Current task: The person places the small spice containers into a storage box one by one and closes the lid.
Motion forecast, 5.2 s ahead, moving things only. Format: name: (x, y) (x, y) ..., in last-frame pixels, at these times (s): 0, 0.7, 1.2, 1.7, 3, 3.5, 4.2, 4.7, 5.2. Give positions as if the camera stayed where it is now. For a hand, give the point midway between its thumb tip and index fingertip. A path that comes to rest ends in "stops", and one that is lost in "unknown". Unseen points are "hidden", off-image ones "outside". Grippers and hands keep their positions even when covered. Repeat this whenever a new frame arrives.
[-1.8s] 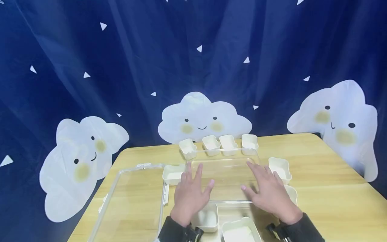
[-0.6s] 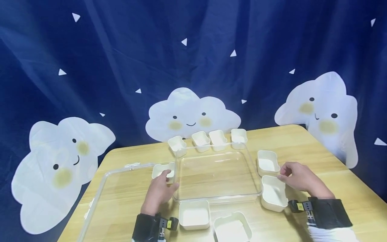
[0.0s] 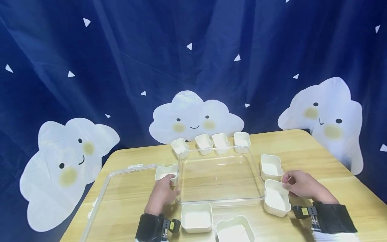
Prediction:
small cream spice container: (277, 198) (278, 199) (279, 200) (283, 199) (283, 192) (278, 182) (263, 169) (253, 165) (248, 165)
right hand: (283, 186) (285, 189) (287, 190) (291, 189) (296, 183) (293, 176) (280, 167) (270, 164) (265, 164)

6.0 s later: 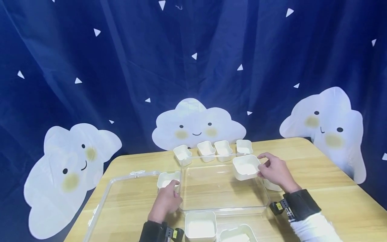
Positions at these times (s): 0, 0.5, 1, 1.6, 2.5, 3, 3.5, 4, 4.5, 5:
small cream spice container: (247, 167) (245, 165) (243, 164) (241, 166) stops
right hand: (259, 163) (256, 161) (256, 165) (252, 166) (249, 169) (246, 171) (251, 167) (257, 168) (246, 173) (250, 171)

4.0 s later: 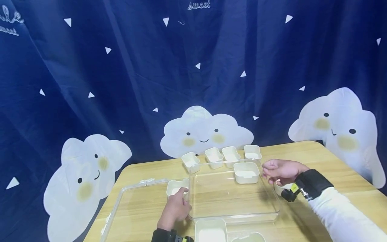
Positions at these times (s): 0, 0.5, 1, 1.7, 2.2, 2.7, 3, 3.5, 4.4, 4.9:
small cream spice container: (281, 188) (281, 188) (281, 188) (281, 188) (281, 188) (286, 182) (287, 183) (286, 183) (284, 183) (284, 179)
right hand: (265, 173) (255, 178) (258, 176) (260, 167) (279, 167) (281, 171) (283, 172) (285, 173) (288, 174) (290, 172)

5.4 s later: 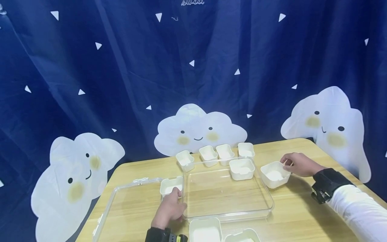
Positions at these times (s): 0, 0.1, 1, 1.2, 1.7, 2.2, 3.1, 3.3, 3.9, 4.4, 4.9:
small cream spice container: (275, 174) (275, 174) (274, 170) (274, 169) (272, 166) (269, 164) (260, 166) (259, 166) (257, 170) (253, 173) (251, 174)
right hand: (283, 168) (283, 167) (284, 164) (283, 163) (282, 161) (279, 159) (272, 162) (271, 162) (267, 166) (264, 168) (262, 171)

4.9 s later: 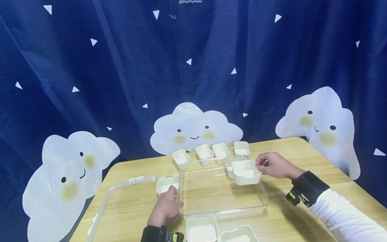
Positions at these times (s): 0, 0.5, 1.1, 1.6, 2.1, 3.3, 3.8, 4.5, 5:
small cream spice container: (247, 172) (246, 176) (245, 178) (245, 180) stops
right hand: (258, 169) (256, 172) (256, 175) (256, 176) (255, 176) (255, 178) (255, 178) (254, 179) (243, 193)

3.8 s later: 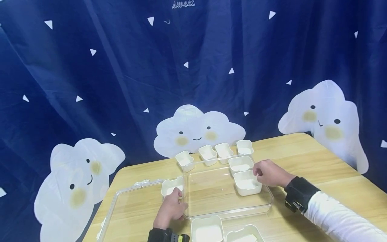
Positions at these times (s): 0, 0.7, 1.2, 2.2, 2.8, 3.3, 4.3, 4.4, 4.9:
small cream spice container: (244, 236) (244, 236) (244, 236) (244, 235) (243, 234) (243, 234) (244, 234) (244, 234) (241, 225)
right hand: (258, 177) (257, 178) (245, 193) (246, 222) (245, 222) (246, 222) (250, 219) stops

